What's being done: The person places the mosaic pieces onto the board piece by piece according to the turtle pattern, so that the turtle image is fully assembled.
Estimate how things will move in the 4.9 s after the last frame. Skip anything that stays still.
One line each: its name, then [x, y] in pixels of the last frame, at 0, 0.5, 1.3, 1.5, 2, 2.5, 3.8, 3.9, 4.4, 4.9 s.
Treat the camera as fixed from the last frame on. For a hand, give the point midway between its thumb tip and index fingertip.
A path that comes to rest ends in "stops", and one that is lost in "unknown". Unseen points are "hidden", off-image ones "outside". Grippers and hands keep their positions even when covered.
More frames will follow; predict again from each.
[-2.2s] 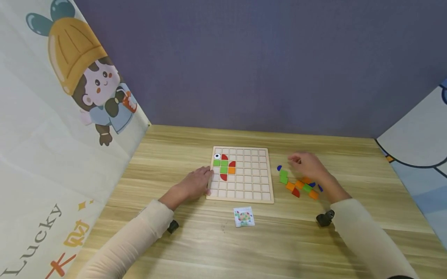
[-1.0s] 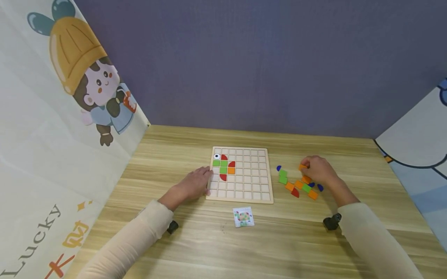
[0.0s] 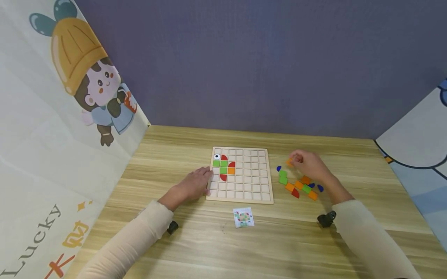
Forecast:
orange square tile: [289, 164] [277, 162] [255, 166] [249, 168] [236, 174] [233, 180] [235, 175] stops
right hand: [292, 161] [279, 159] [256, 164] [250, 165] [236, 171] [232, 178] [244, 170] [246, 169] [262, 166] [276, 164]

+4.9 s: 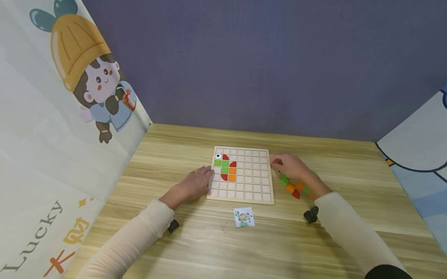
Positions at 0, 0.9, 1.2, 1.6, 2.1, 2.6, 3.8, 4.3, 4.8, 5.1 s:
blue semicircle tile: hidden [274, 167] [275, 167] [274, 167] [274, 166] [274, 166] [261, 164] [246, 169] [230, 178] [228, 183]
right hand: [273, 166] [277, 166] [277, 167] [277, 167] [278, 167] [277, 167] [264, 167] [249, 171] [233, 180] [230, 185]

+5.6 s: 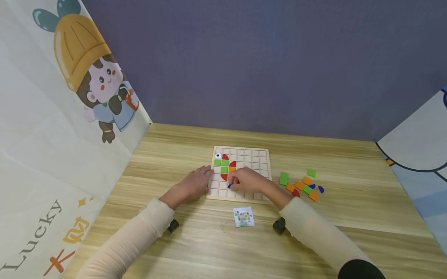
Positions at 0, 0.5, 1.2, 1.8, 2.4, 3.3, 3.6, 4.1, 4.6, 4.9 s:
green square tile: [284, 175] [284, 175] [284, 175] hidden hidden [285, 175] [286, 173] [278, 167] [262, 161] [253, 160]
right hand: [232, 189] [233, 188] [246, 177] [267, 173] [282, 173] [287, 176] [287, 176] [281, 169] [264, 162] [256, 161]

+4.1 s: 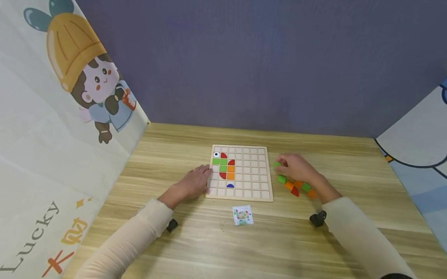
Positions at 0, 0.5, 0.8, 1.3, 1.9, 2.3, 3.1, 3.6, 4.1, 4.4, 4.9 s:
green square tile: [277, 165] [261, 159] [252, 158] [241, 161] stops
right hand: [279, 168] [263, 160] [254, 159] [245, 160] [243, 162] [243, 163] [245, 164] [261, 166] [282, 173] [288, 183] [291, 187]

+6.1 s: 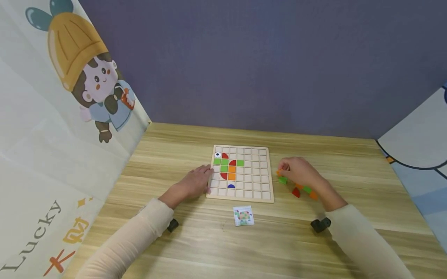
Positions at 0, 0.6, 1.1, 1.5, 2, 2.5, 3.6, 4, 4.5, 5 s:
orange square tile: [279, 173] [256, 164] [242, 161] [235, 169] stops
right hand: [282, 173] [259, 164] [244, 161] [238, 168] [238, 169] [248, 162] [277, 171] [282, 176] [282, 189] [282, 188]

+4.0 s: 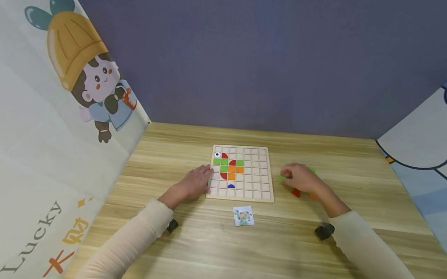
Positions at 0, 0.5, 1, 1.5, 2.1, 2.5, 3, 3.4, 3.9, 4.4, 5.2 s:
green square tile: [282, 179] [281, 191] [280, 190] [276, 185] [257, 179] [242, 184] [236, 180] stops
right hand: [284, 180] [284, 193] [284, 192] [280, 184] [260, 177] [245, 180] [238, 179] [237, 180] [238, 180] [246, 178] [277, 176]

